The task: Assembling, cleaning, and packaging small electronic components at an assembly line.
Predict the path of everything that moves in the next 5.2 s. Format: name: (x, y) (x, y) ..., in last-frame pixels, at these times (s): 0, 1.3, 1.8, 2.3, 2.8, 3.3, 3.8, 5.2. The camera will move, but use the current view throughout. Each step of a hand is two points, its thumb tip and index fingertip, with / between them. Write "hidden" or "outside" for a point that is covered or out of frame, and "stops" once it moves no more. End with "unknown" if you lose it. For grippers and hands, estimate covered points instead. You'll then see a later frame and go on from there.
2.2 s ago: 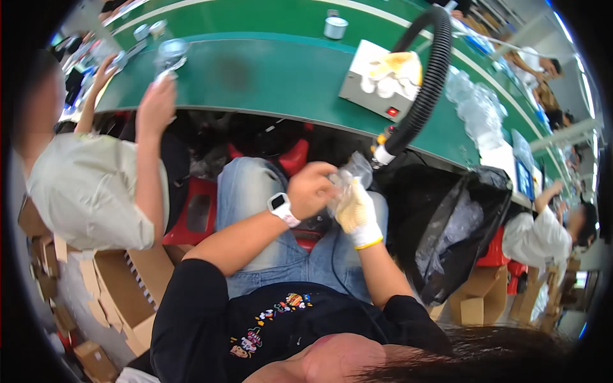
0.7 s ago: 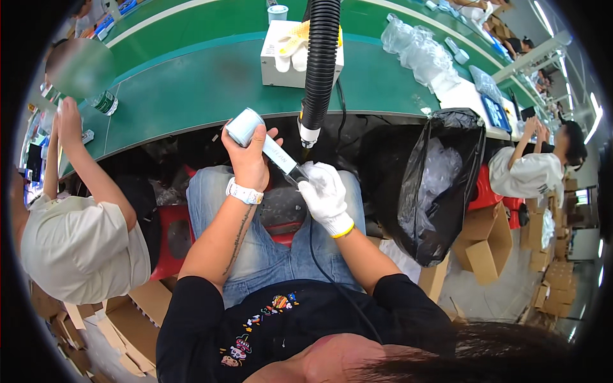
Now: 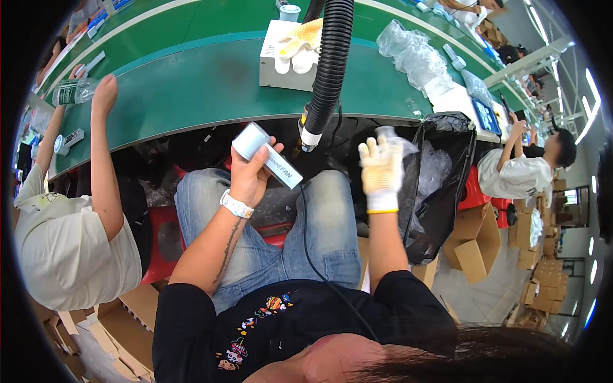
light blue handheld fan: (266, 155) (295, 216) (216, 16) (225, 16) stops
clear plastic handle cover: (285, 174) (342, 201) (225, 9) outside stops
clear plastic handle cover: hidden hidden hidden (353, 148) (276, 159) (281, 170) (288, 168) (308, 181)
small clear plastic bag: hidden hidden (391, 41) (356, 147) (278, 162) (292, 185) (426, 165) hidden
left hand: (264, 149)/(253, 133) (280, 228)/(272, 222) (209, 27)/(198, 20) (235, 123)/(238, 119) (273, 161)/(281, 146) (293, 165)/(287, 147) (271, 152)/(275, 150) (279, 189)/(271, 179)
right hand: (381, 149)/(365, 146) (303, 227)/(296, 210) (398, 40)/(404, 34) (368, 145)/(370, 131) (276, 182)/(284, 155) (295, 194)/(294, 173) (413, 183)/(420, 176) (310, 194)/(314, 182)

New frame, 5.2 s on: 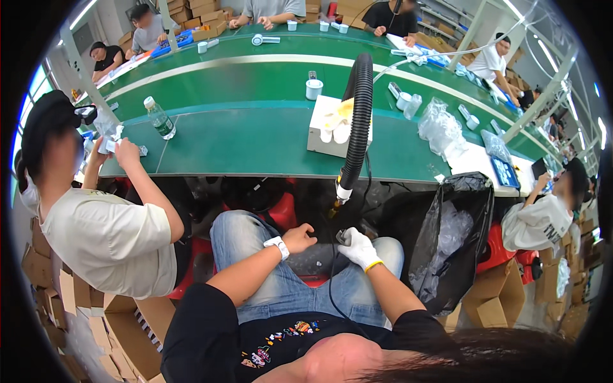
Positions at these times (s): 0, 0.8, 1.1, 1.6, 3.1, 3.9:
light blue handheld fan: hidden hidden hidden hidden (243, 161) (319, 204)
clear plastic handle cover: (343, 237) (343, 235) (346, 230) (350, 229) (330, 201) (337, 238)
left hand: (316, 241)/(310, 231) (312, 236)/(307, 228) (312, 233)/(308, 227) (312, 232)/(308, 226) (254, 155)/(239, 136) (322, 199)/(302, 183)
right hand: (343, 248)/(348, 238) (341, 245)/(346, 232) (342, 240)/(348, 230) (341, 237)/(350, 227) (327, 228)/(322, 209) (324, 248)/(336, 221)

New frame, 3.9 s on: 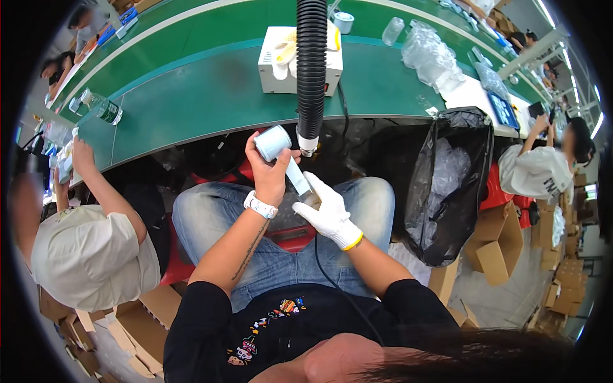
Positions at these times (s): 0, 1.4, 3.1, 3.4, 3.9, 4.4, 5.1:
light blue handheld fan: (283, 157) (298, 208) (202, 31) stops
light blue handheld fan: hidden hidden (133, 110) (133, 110) (133, 110) (255, 139) (287, 173)
clear plastic handle cover: (309, 197) (304, 209) (202, 20) stops
clear plastic handle cover: hidden hidden (293, 188) (292, 158) (302, 157) (303, 177) (305, 184)
small clear plastic bag: hidden hidden (292, 202) (446, 171) hidden hidden hidden
left hand: (288, 148)/(262, 133) (297, 219)/(292, 209) (285, 168)/(288, 153) (276, 154)/(278, 144) (180, 126)/(162, 116) (268, 141)/(263, 129) (284, 167)/(275, 145)
right hand: (301, 204)/(310, 171) (296, 222)/(296, 210) (298, 203)/(297, 190) (410, 163)/(388, 155) (296, 171)/(300, 147) (306, 197)/(314, 162) (294, 188)/(301, 157)

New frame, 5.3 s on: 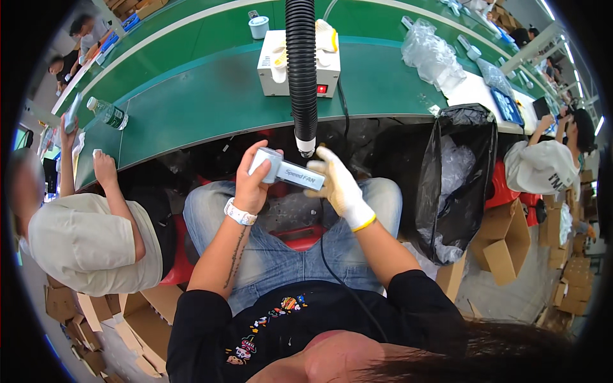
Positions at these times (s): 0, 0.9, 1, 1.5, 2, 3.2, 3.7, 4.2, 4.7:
light blue handheld fan: (284, 170) (310, 249) (309, 219) (215, 21) (254, 19) stops
clear plastic handle cover: (305, 178) (324, 244) (322, 220) (216, 12) (254, 9) stops
clear plastic handle cover: hidden hidden hidden hidden (363, 134) (303, 186) (306, 173) (297, 168) (315, 180)
small clear plastic bag: hidden hidden hidden (418, 41) (363, 128) (453, 170) (452, 166) hidden hidden
left hand: (271, 164)/(268, 142) (316, 262)/(317, 255) (303, 241)/(301, 227) (221, 37)/(217, 24) (246, 129)/(249, 116) (286, 168)/(294, 162) (278, 164)/(289, 161) (275, 179)/(285, 181) (250, 161)/(245, 153)
right hand: (318, 173)/(318, 151) (320, 254)/(316, 242) (316, 245)/(310, 229) (424, 54)/(432, 44) (379, 135)/(380, 120) (449, 173)/(456, 176) (406, 186)/(418, 173) (287, 181)/(291, 159) (309, 193)/(311, 180)

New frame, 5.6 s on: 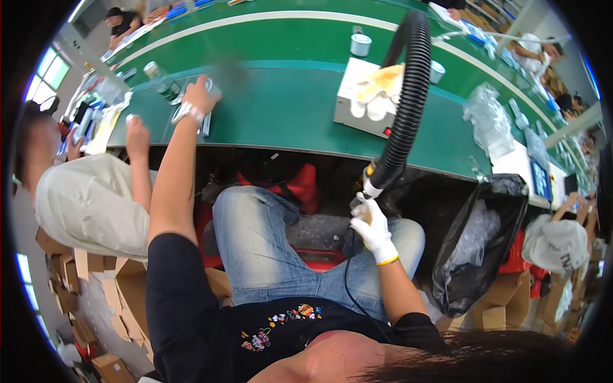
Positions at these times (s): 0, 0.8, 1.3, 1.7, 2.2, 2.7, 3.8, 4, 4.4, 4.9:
light blue handheld fan: (206, 100) (367, 224) (361, 231) (371, 289) (372, 237) (288, 37) (351, 54) stops
clear plastic handle cover: (360, 210) (374, 242) (370, 247) (390, 288) (391, 244) (284, 29) (345, 43) stops
clear plastic handle cover: hidden hidden hidden hidden hidden hidden (339, 203) (353, 212) (353, 209) (341, 200)
small clear plastic bag: hidden hidden hidden hidden hidden hidden (371, 229) (499, 220) (482, 229) hidden
left hand: (217, 95)/(203, 76) (359, 204)/(346, 178) (318, 185)/(312, 167) (319, 275)/(332, 252) (311, 264)/(320, 230) (289, 51)/(289, 34) (329, 188)/(342, 180) (350, 194)/(357, 183) (338, 196)/(337, 182) (332, 224)/(327, 215)
right hand: (352, 220)/(360, 195) (357, 220)/(371, 200) (365, 225)/(343, 212) (340, 269)/(334, 243) (357, 259)/(356, 241) (470, 91)/(477, 88) (377, 240)/(377, 232) (467, 221)/(465, 217) (474, 248)/(489, 246) (326, 204)/(340, 186)

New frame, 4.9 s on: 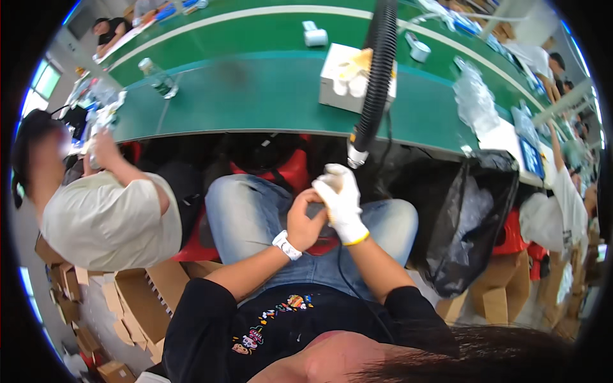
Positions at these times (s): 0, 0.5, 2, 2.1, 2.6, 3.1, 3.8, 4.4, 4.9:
clear plastic handle cover: (330, 181) (356, 181) (346, 188) (346, 188) (347, 188) (347, 189) (350, 187) (351, 183) (352, 180)
left hand: (323, 205)/(317, 196) (276, 104)/(266, 87) (280, 108)/(267, 90) stops
right hand: (315, 185)/(329, 168) (343, 189)/(352, 179) (338, 194)/(342, 189) (338, 194)/(342, 189) (338, 194)/(342, 189) (338, 194)/(342, 189) (340, 192)/(345, 187) (337, 193)/(344, 184) (343, 187)/(354, 179)

